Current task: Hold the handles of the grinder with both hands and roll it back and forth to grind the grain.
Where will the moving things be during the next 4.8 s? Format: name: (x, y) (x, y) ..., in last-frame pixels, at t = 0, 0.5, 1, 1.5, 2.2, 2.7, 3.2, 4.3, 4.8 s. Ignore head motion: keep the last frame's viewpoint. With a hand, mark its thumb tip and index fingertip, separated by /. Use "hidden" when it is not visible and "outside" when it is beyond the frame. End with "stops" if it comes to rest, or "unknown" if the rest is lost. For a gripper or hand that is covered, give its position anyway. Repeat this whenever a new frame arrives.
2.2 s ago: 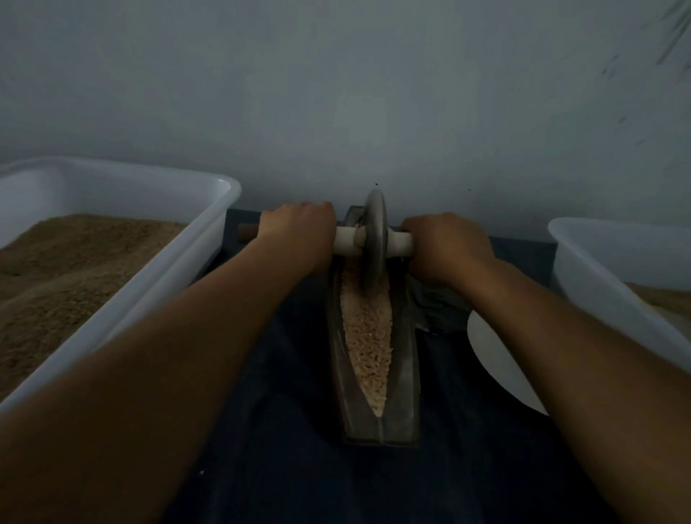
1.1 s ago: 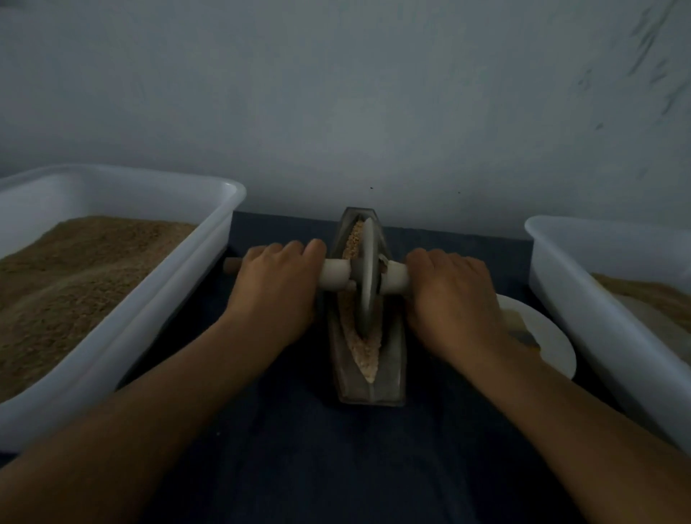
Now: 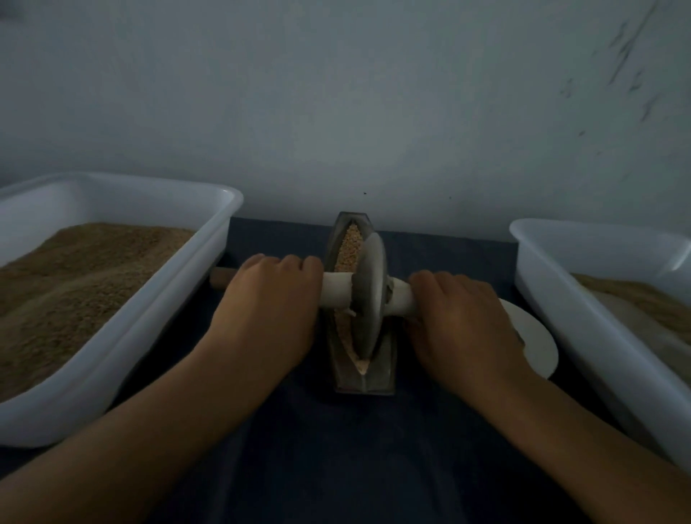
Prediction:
metal grinding wheel with wooden handles: (369, 294) (359, 268) (357, 244) (364, 287) (361, 256) (359, 260) (364, 290) (365, 282) (364, 273)
left hand: (317, 307)/(315, 276) (313, 285)/(312, 258) (314, 254)/(313, 236) (313, 298)/(306, 278) (314, 255)/(314, 232) (311, 271)/(309, 250) (315, 307)/(310, 281) (310, 290)/(303, 270) (308, 282)/(307, 260)
right hand: (420, 320)/(421, 305) (398, 280)/(404, 269) (387, 253)/(385, 241) (409, 305)/(413, 293) (393, 268)/(394, 254) (396, 271)/(397, 262) (409, 308)/(407, 293) (413, 302)/(414, 292) (404, 290)/(409, 276)

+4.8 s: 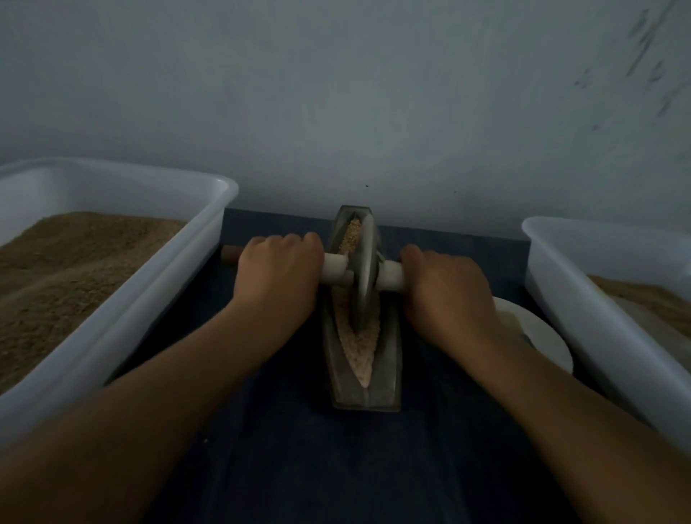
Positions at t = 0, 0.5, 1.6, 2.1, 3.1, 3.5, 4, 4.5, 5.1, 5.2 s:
metal grinding wheel with wooden handles: (366, 272) (359, 244) (362, 250) (365, 261) (358, 240) (366, 273) (363, 281) (362, 242) (373, 290) (372, 289)
left hand: (306, 280)/(306, 257) (309, 249)/(306, 236) (310, 245)/(317, 202) (312, 265)/(312, 245) (304, 241)/(305, 226) (306, 282)/(304, 258) (306, 299)/(305, 270) (308, 240)/(307, 222) (315, 302)/(314, 267) (309, 305)/(309, 271)
right hand: (408, 291)/(414, 276) (396, 255)/(395, 238) (396, 260)/(396, 240) (401, 276)/(409, 264) (389, 250)/(387, 223) (406, 287)/(410, 280) (407, 293)/(410, 283) (394, 254)/(392, 240) (419, 329)/(423, 307) (416, 324)/(419, 303)

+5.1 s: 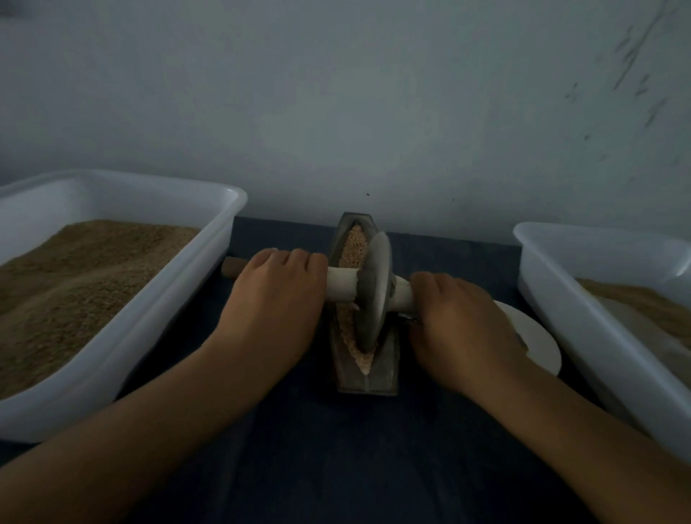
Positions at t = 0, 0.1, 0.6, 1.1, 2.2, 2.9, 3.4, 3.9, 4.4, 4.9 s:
metal grinding wheel with wooden handles: (374, 290) (372, 289) (366, 247) (369, 272) (367, 249) (362, 288) (360, 245) (366, 284) (366, 274) (365, 247)
left hand: (319, 301)/(319, 269) (314, 303)/(314, 273) (320, 252)/(317, 231) (318, 282)/(317, 258) (319, 246)/(319, 229) (309, 304)/(307, 284) (309, 253)/(308, 232) (310, 292)/(307, 269) (309, 281)/(308, 262) (314, 245)/(313, 232)
right hand: (416, 326)/(419, 305) (413, 321)/(416, 301) (393, 263)/(389, 245) (397, 291)/(403, 274) (397, 265)/(395, 246) (407, 299)/(412, 293) (391, 253)/(389, 241) (418, 312)/(424, 296) (402, 286)/(408, 273) (394, 260)/(395, 248)

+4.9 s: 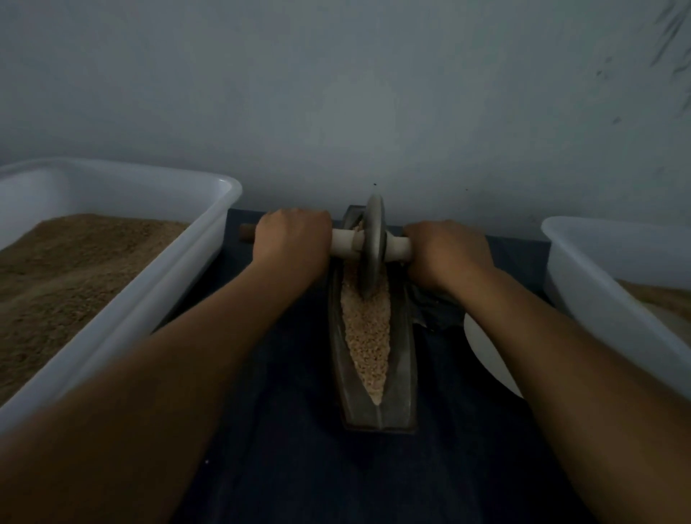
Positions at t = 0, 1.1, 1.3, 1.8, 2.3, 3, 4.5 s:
metal grinding wheel with wooden handles: (373, 245) (376, 249) (376, 239) (381, 296) (373, 266) (383, 281) (375, 293)
left hand: (316, 243)/(315, 228) (321, 247)/(328, 210) (320, 237)/(326, 207) (324, 308)/(323, 276) (321, 275)/(323, 242) (321, 283)/(320, 266) (313, 305)/(310, 272)
right hand: (406, 259)/(407, 246) (406, 263)/(410, 248) (405, 255)/(407, 242) (435, 325)/(443, 315) (409, 282)/(415, 262) (413, 300)/(426, 288) (427, 320)/(435, 303)

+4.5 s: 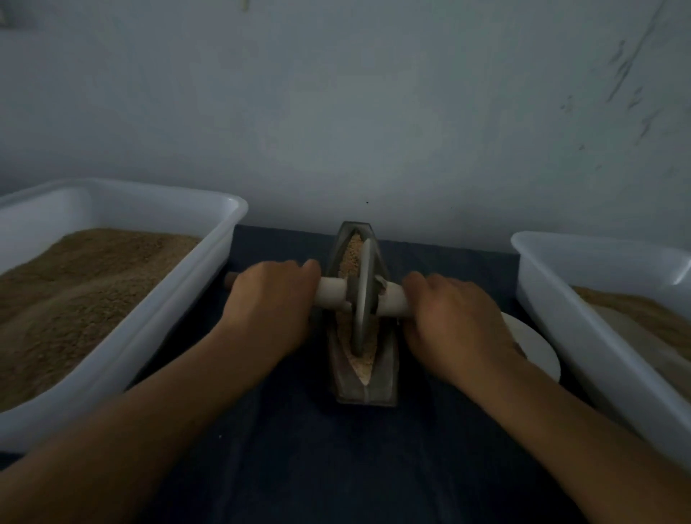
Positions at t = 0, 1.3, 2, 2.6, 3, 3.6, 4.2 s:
metal grinding wheel with wooden handles: (365, 296) (367, 298) (366, 263) (369, 281) (372, 304) (365, 253) (363, 299)
left hand: (311, 307)/(309, 278) (313, 312)/(308, 286) (316, 263)/(316, 246) (316, 286)/(313, 267) (303, 327)/(306, 291) (319, 257)/(319, 239) (309, 315)/(312, 295)
right hand: (410, 320)/(416, 304) (418, 324)/(425, 310) (402, 274)/(402, 265) (405, 298)/(410, 286) (425, 337)/(429, 325) (397, 267)/(399, 253) (412, 319)/(415, 307)

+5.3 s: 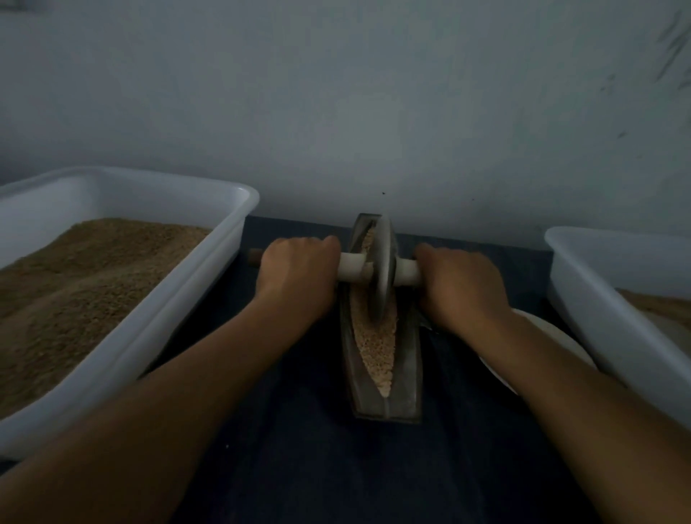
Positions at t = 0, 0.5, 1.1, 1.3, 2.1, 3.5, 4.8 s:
metal grinding wheel with wooden handles: (382, 270) (392, 301) (384, 253) (383, 267) (382, 276) (383, 277) (391, 287)
left hand: (329, 275)/(327, 256) (332, 308)/(329, 287) (332, 247)/(332, 232) (329, 263)/(329, 246) (331, 289)/(333, 262) (333, 279)/(338, 257) (336, 294)/(337, 264)
right hand: (419, 284)/(426, 274) (434, 327)/(432, 311) (410, 267)/(412, 250) (415, 282)/(420, 270) (424, 295)/(427, 280) (421, 290)/(426, 279) (426, 308)/(430, 294)

